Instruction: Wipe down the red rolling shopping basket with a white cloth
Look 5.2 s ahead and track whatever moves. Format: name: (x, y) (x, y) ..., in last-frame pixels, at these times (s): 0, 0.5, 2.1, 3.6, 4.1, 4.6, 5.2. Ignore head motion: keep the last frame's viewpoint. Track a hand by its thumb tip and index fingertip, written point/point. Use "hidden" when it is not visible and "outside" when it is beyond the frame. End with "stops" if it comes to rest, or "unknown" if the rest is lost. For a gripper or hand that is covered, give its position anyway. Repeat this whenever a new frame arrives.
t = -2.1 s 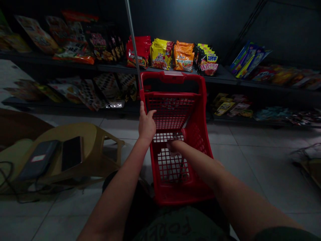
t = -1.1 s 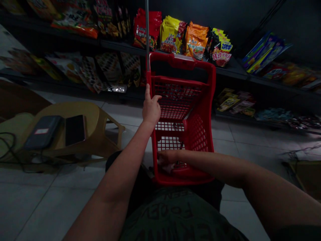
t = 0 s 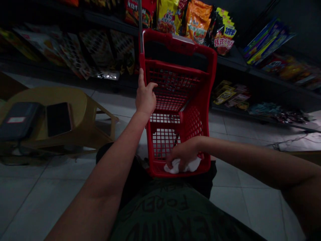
red rolling shopping basket: (177, 112) (177, 114) (177, 113) (175, 118) (174, 122) (177, 123) (181, 123)
white cloth: (183, 166) (174, 166) (182, 165) hidden (188, 145) (185, 75) (211, 86)
left hand: (157, 91)/(159, 82) (156, 92)/(157, 86) (158, 93)/(159, 82) (153, 91)/(161, 86) (158, 90)/(152, 65) unknown
right hand: (181, 169)/(169, 169) (166, 169)/(159, 167) (171, 168)/(171, 166) unknown

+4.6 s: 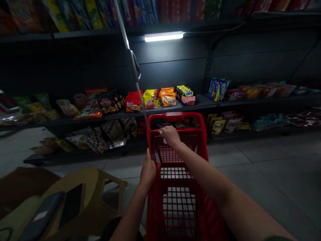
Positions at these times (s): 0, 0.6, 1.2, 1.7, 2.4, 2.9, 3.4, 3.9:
red rolling shopping basket: (170, 175) (173, 175) (171, 170) (169, 170) (165, 167) (166, 159) (170, 155) (171, 152)
white cloth: (163, 135) (186, 135) (185, 146) (191, 175) (168, 196) (195, 147) (159, 192) (179, 159)
right hand: (164, 132)/(163, 132) (185, 130)/(186, 132) (188, 145)/(184, 144) (191, 169)/(190, 172) (170, 186)/(172, 189) (196, 146)/(190, 142) (145, 214)/(145, 204) (179, 156)/(182, 156)

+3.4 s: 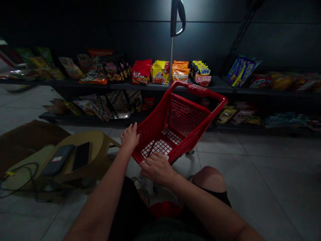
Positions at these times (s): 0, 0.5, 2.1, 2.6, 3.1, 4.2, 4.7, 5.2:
red rolling shopping basket: (172, 132) (173, 129) (195, 137) (190, 136) (182, 136) (182, 135) (180, 136) (170, 137)
white cloth: (156, 159) (180, 136) (155, 162) (151, 166) (146, 167) (155, 166) (155, 158) (187, 141)
left hand: (139, 134)/(136, 124) (140, 135)/(139, 124) (149, 130)/(152, 124) (145, 133)/(148, 126) (137, 133)/(141, 128) (139, 134)/(143, 128) (137, 133)/(140, 128) (131, 134)/(131, 125)
right hand: (142, 174)/(143, 167) (181, 133)/(184, 134) (158, 164)/(156, 163) (158, 168)/(151, 169) (153, 168)/(146, 169) (155, 167)/(151, 169) (162, 159)/(152, 159) (194, 143)/(190, 141)

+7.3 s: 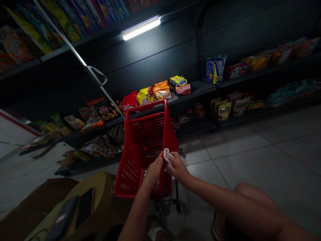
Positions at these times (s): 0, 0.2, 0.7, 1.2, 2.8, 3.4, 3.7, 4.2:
red rolling shopping basket: (147, 153) (145, 148) (145, 149) (151, 161) (151, 157) (163, 145) stops
white cloth: (168, 156) (166, 176) (168, 167) (174, 151) (175, 149) (187, 144) (176, 157) (170, 169)
left hand: (161, 158)/(164, 152) (160, 153)/(162, 148) (160, 152)/(162, 147) (165, 170)/(167, 161) (163, 155)/(162, 148) (174, 147)/(175, 143) (174, 146)/(175, 142) (170, 146)/(172, 150)
right hand: (168, 164)/(163, 157) (167, 184)/(160, 178) (170, 172)/(167, 166) (176, 150)/(174, 145) (176, 151)/(175, 146) (187, 142)/(189, 138) (176, 157)/(175, 151) (167, 172)/(166, 165)

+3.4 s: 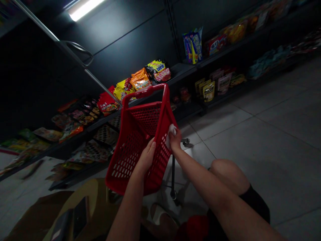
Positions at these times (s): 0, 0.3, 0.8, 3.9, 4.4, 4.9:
white cloth: (171, 134) (160, 151) (155, 164) (159, 173) (155, 176) (152, 180)
left hand: (154, 142)/(157, 136) (154, 140)/(157, 135) (151, 141)/(155, 145) (147, 149)/(151, 148) stops
right hand: (171, 132)/(173, 127) (159, 150)/(159, 144) (152, 168)/(150, 161) (158, 173)/(160, 163) unknown

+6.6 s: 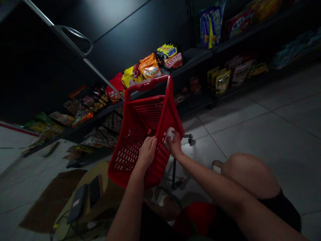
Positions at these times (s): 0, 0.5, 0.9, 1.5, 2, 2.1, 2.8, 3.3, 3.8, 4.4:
white cloth: (170, 136) (174, 133) (164, 151) (155, 196) (167, 160) (161, 173) (156, 192) (160, 156) (172, 132) (171, 112)
right hand: (169, 141)/(172, 134) (173, 136)/(174, 128) (167, 155)/(164, 149) (161, 193)/(154, 189) (167, 165)/(165, 158) (164, 176)/(161, 169) (157, 192)/(153, 185) (160, 162)/(158, 153) (171, 134)/(170, 127) (169, 113)/(169, 106)

